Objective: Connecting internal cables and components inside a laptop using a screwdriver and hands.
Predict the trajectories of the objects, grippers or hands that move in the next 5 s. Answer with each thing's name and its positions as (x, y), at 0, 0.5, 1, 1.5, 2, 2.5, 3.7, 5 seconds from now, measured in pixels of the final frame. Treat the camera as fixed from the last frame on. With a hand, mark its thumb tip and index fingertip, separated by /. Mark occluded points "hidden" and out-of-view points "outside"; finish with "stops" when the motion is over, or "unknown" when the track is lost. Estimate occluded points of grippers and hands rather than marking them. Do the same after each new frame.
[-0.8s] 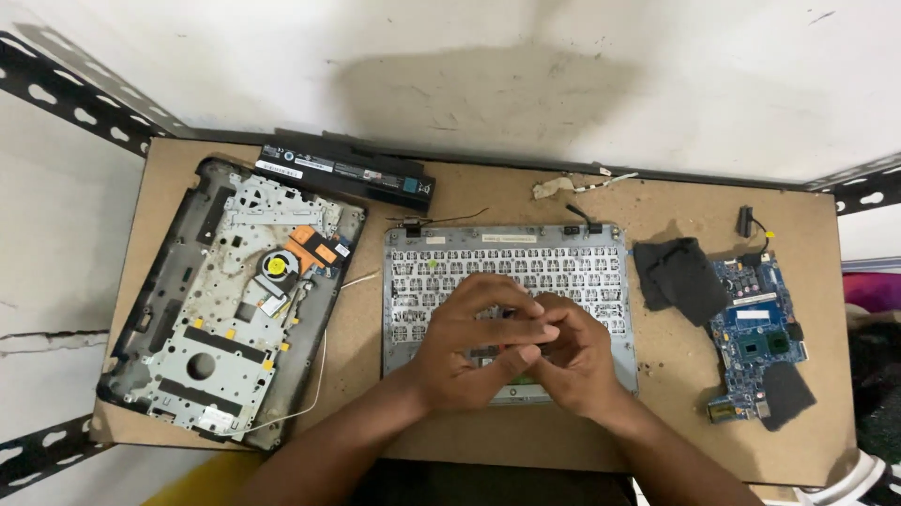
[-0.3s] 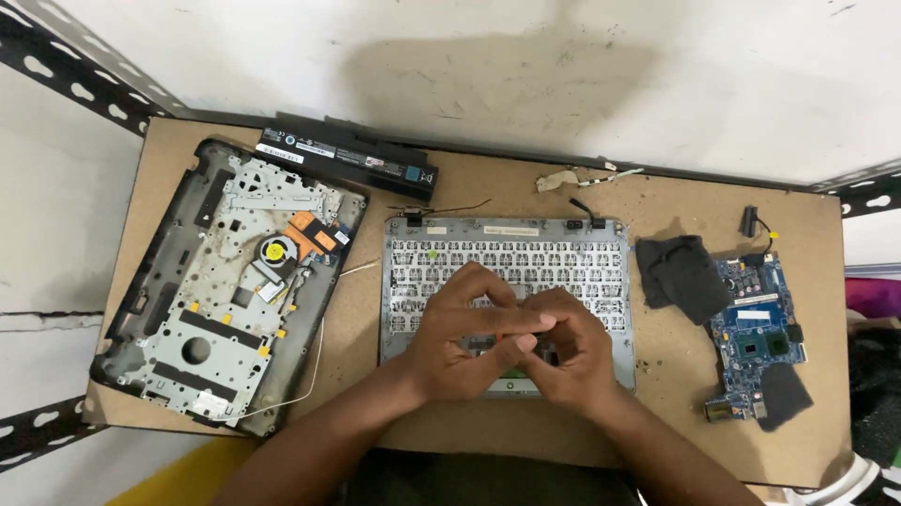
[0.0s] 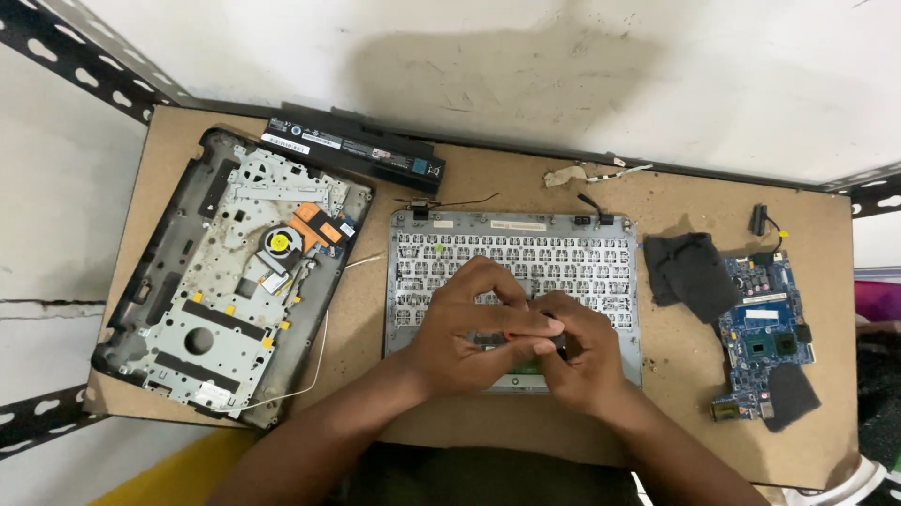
right hand: (531, 330)/(522, 323) (534, 335)/(521, 325) (531, 332)/(513, 329) (537, 334)/(512, 326) (529, 338)/(516, 305) (524, 336)/(510, 330) (526, 332)/(517, 322) (524, 332)/(510, 307)

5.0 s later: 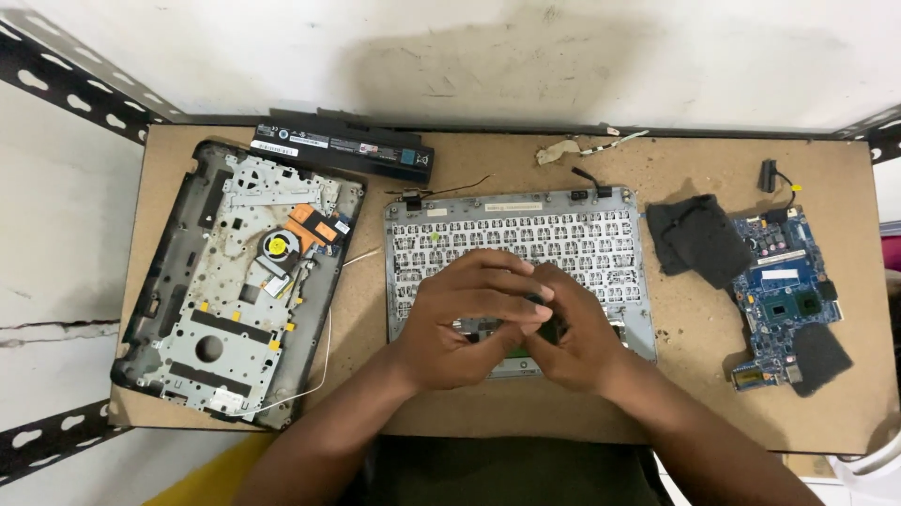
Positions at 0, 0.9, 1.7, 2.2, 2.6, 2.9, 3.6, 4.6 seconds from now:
orange and black screwdriver: (539, 320) (536, 309) (534, 318) (582, 267) (604, 255) (602, 257) (609, 262) (612, 298)
left hand: (537, 317)/(541, 318) (534, 313)/(541, 307) (525, 315)/(539, 318) (501, 288)/(522, 273) (535, 321)/(519, 303) (540, 328)/(525, 311) (540, 319)/(542, 317) (536, 310)/(544, 296)
right hand: (524, 313)/(507, 289) (531, 321)/(511, 303) (530, 316)/(509, 327) (553, 294)/(546, 265) (579, 285)/(579, 250) (572, 290)/(574, 254) (577, 294)/(582, 260) (568, 304)/(558, 290)

